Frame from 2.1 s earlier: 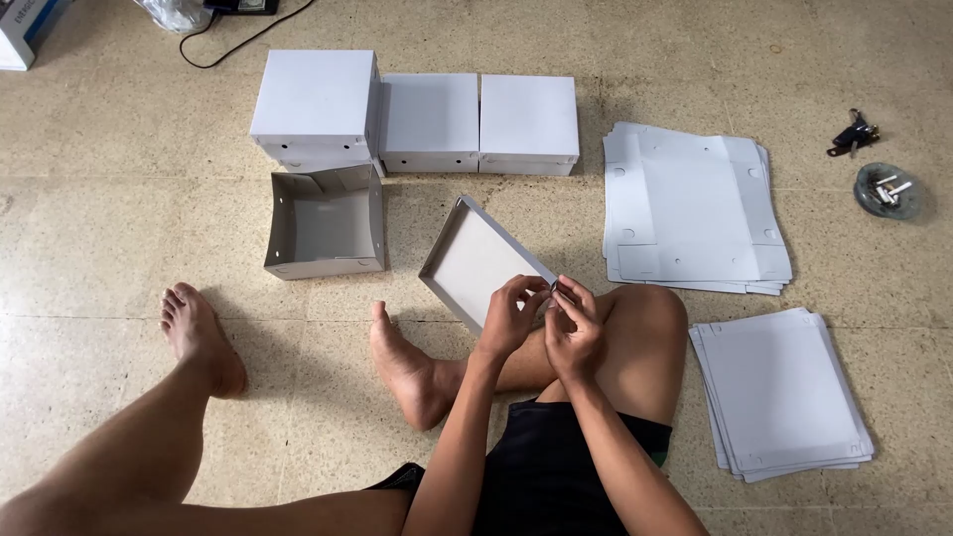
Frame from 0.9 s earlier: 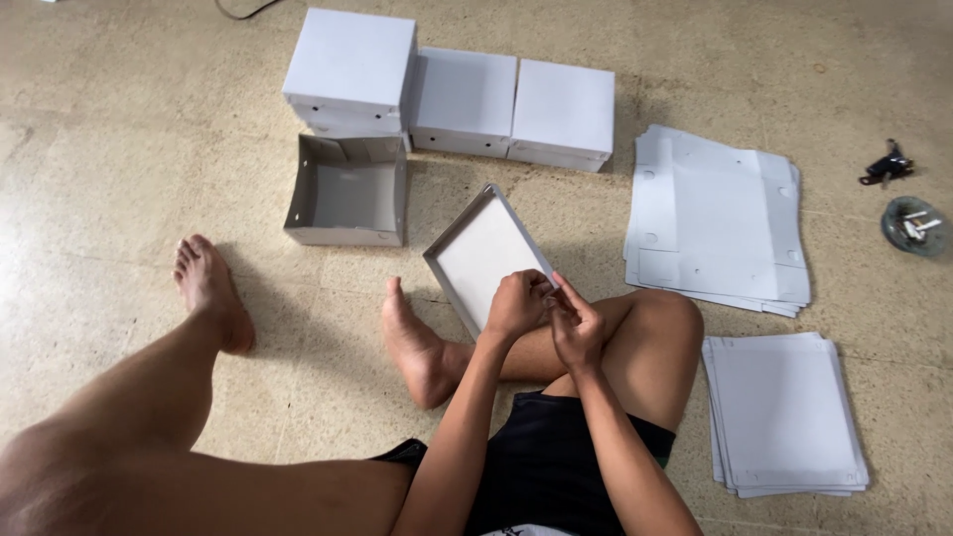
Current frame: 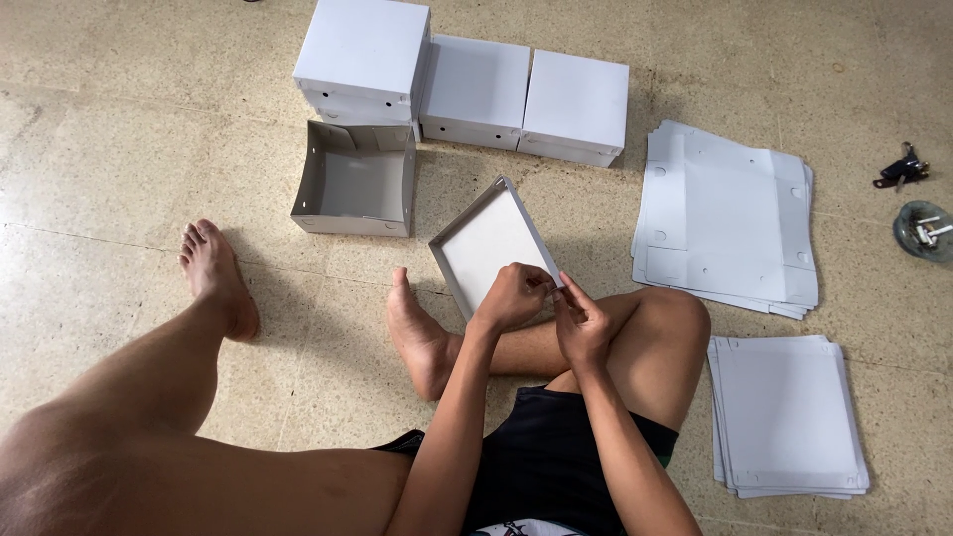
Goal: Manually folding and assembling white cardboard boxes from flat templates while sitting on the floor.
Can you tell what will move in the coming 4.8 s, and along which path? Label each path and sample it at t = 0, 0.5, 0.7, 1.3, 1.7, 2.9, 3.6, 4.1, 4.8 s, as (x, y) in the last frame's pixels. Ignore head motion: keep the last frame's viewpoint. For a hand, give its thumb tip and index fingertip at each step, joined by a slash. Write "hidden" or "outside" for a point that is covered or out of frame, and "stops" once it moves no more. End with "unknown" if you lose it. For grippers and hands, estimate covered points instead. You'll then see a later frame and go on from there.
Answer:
shallow cardboard box lid: (494, 253) (502, 250) (499, 249) (491, 257) (489, 260) (489, 266) (490, 268) (508, 257) (514, 240)
left hand: (544, 290)/(551, 288) (553, 286)/(563, 285) (546, 289)/(561, 289) (546, 308)/(544, 301) (544, 309)/(540, 307) (546, 309)/(541, 308) (544, 310)/(539, 311) (537, 317)/(543, 299) (463, 278)/(458, 274)
right hand: (558, 296)/(564, 273) (563, 295)/(568, 271) (558, 296)/(561, 273) (547, 308)/(542, 287) (542, 313)/(537, 292) (543, 313)/(542, 299) (543, 312)/(540, 302) (560, 314)/(558, 314) (552, 298)/(554, 302)

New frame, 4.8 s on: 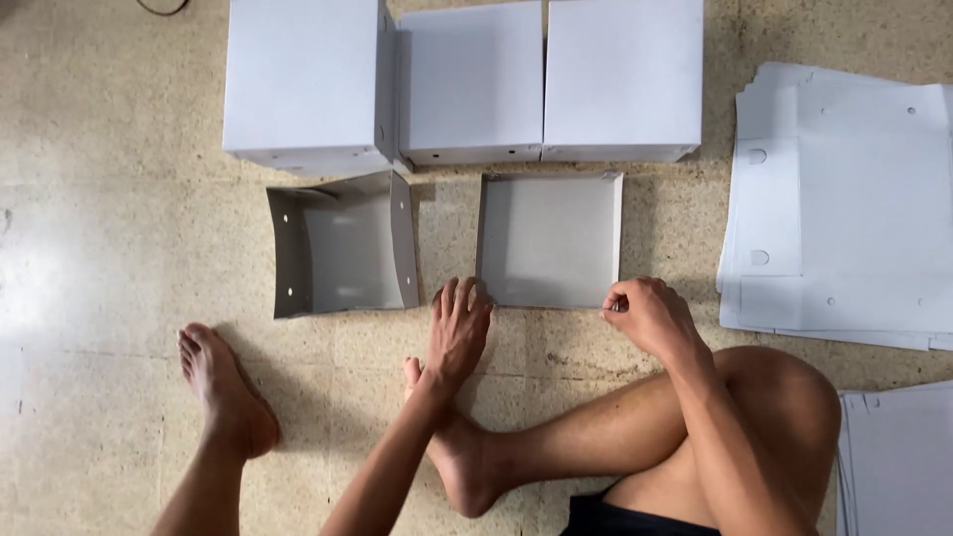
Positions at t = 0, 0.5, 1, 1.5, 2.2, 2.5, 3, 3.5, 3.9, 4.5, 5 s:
shallow cardboard box lid: (549, 240) (551, 235) (546, 234) (546, 242) (541, 251) (543, 250) (535, 254) (525, 258) (504, 266) (489, 270) (483, 274)
left hand: (490, 305)/(483, 299) (490, 299)/(485, 295) (480, 297)/(477, 292) (479, 298)/(472, 297) (480, 296)/(435, 263) (506, 312)/(465, 273) (485, 308)/(476, 285) (476, 315)/(473, 290) (573, 343)/(572, 323) (570, 327)/(565, 322) (566, 326)/(561, 320)
right hand: (608, 315)/(610, 317) (605, 313)/(608, 316) (596, 321)/(590, 302) (595, 328)/(593, 327) (583, 347)/(573, 324) (623, 267)/(647, 222) (607, 286)/(629, 238) (609, 287)/(623, 271) (579, 314)/(584, 312) (576, 321)/(571, 312) (573, 319)/(568, 313)

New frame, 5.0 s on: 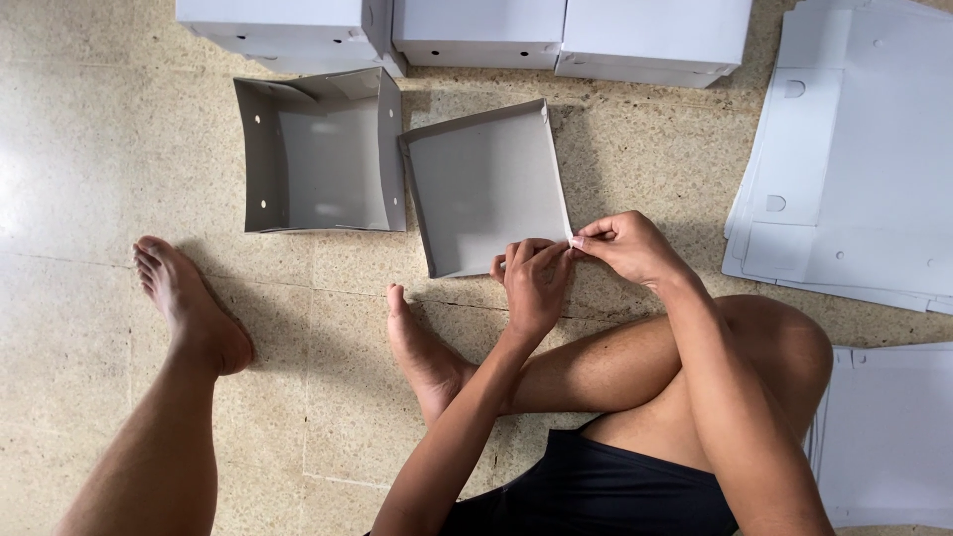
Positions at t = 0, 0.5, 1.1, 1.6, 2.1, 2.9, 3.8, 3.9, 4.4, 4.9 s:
left hand: (573, 251)/(568, 245) (568, 248)/(562, 233) (570, 240)/(568, 225) (567, 232)/(566, 219) (567, 229)/(570, 225) (570, 238)/(567, 232) (572, 240)/(573, 232) (576, 240)/(574, 229) (571, 236)/(568, 219) (572, 236)/(577, 223)
right hand: (580, 245)/(576, 237) (580, 241)/(574, 237) (573, 228)/(564, 228) (580, 221)/(567, 222) (582, 222)/(577, 226) (586, 231)/(588, 225) (589, 239)/(590, 232) (590, 237)/(591, 231) (591, 240)/(586, 227) (596, 240)/(590, 214)

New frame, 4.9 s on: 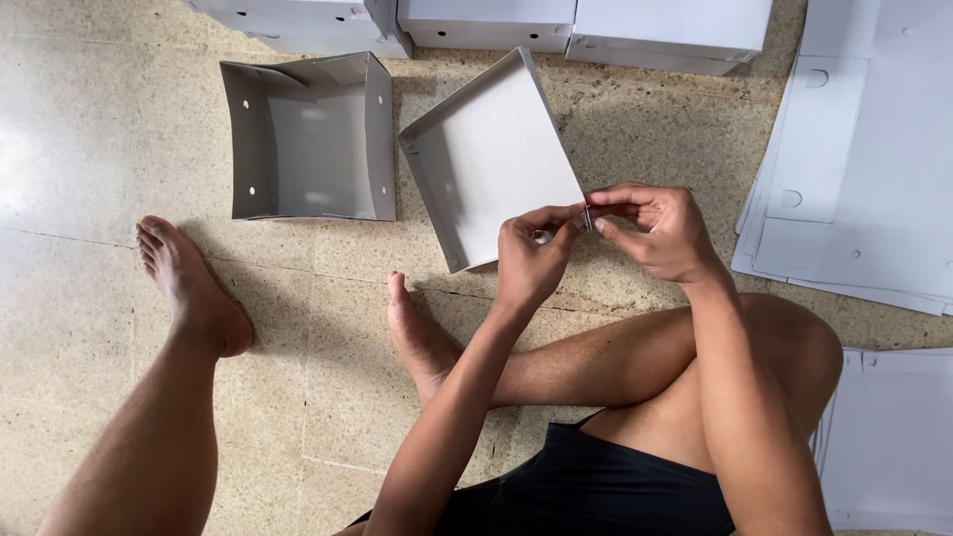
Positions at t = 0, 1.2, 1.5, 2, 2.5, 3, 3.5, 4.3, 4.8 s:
shallow cardboard box lid: (491, 159) (525, 152) (532, 149) (542, 142) (526, 155) stops
left hand: (578, 226)/(584, 212) (584, 244)/(581, 235) (585, 244)/(587, 242) (585, 239)/(575, 247) (502, 256)/(497, 253) (493, 252)/(482, 255) (496, 247)/(466, 222) stops
right hand: (603, 230)/(597, 203) (607, 253)/(597, 191) (603, 256)/(593, 187) (580, 266)/(584, 209) (618, 225)/(618, 169) (619, 218)/(614, 214) (614, 227)/(621, 184) (603, 226)/(619, 173) (598, 229)/(608, 190)

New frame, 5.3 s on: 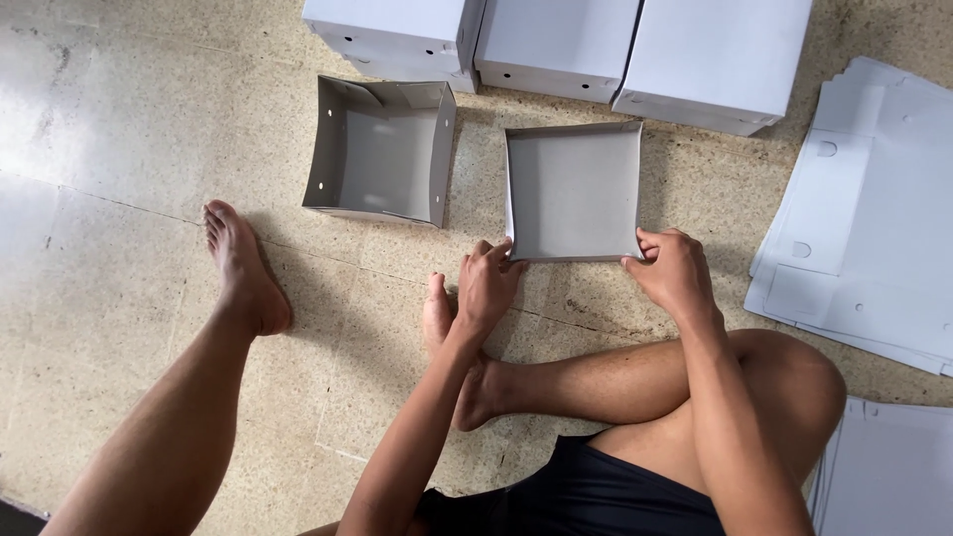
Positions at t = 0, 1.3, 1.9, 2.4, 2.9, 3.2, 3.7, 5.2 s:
shallow cardboard box lid: (575, 192) (580, 194) (580, 190) (581, 183) (582, 178) (584, 177) (586, 183) (598, 174)
left hand: (528, 267)/(511, 243) (522, 259)/(512, 260) (522, 263)/(517, 242) (526, 252)/(520, 250) (527, 251)/(519, 232) (529, 250)/(520, 229) (528, 256)/(519, 232) (613, 299)/(616, 254)
right hand: (629, 264)/(638, 234) (635, 270)/(634, 270) (634, 272)/(637, 243) (639, 262)/(636, 252) (636, 256)/(646, 223) (633, 255)/(646, 223) (625, 265)/(663, 222) unknown

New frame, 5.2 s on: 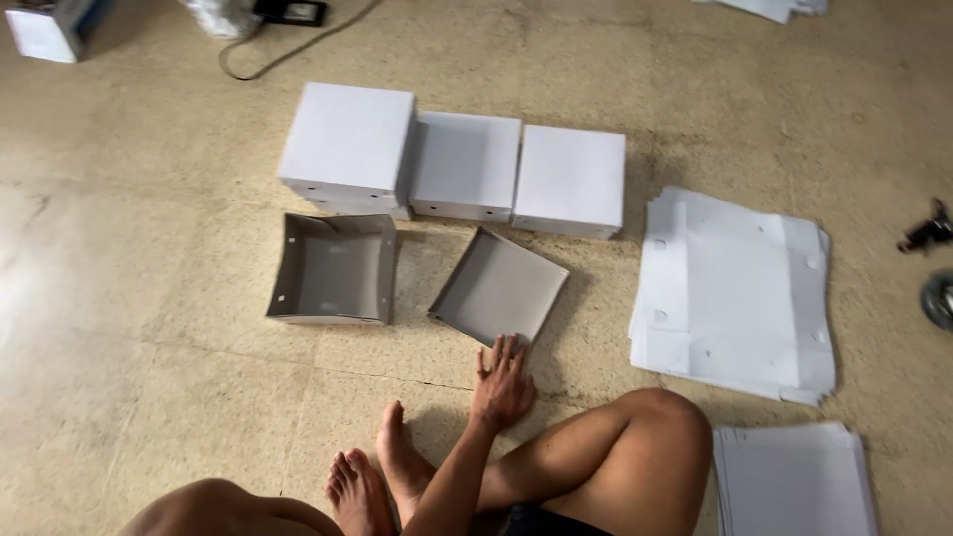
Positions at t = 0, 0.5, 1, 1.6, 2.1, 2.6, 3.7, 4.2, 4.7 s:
shallow cardboard box lid: (500, 290) (499, 284) (500, 298) (498, 331) (507, 335) (514, 344) (521, 323) stops
left hand: (529, 386)/(524, 349) (531, 365)/(524, 352) (480, 363)/(469, 348) (444, 377)/(443, 359) (451, 381)/(454, 361) (449, 381)/(457, 362) (471, 375)/(467, 359) (473, 375)/(469, 362) (468, 383)/(468, 363)

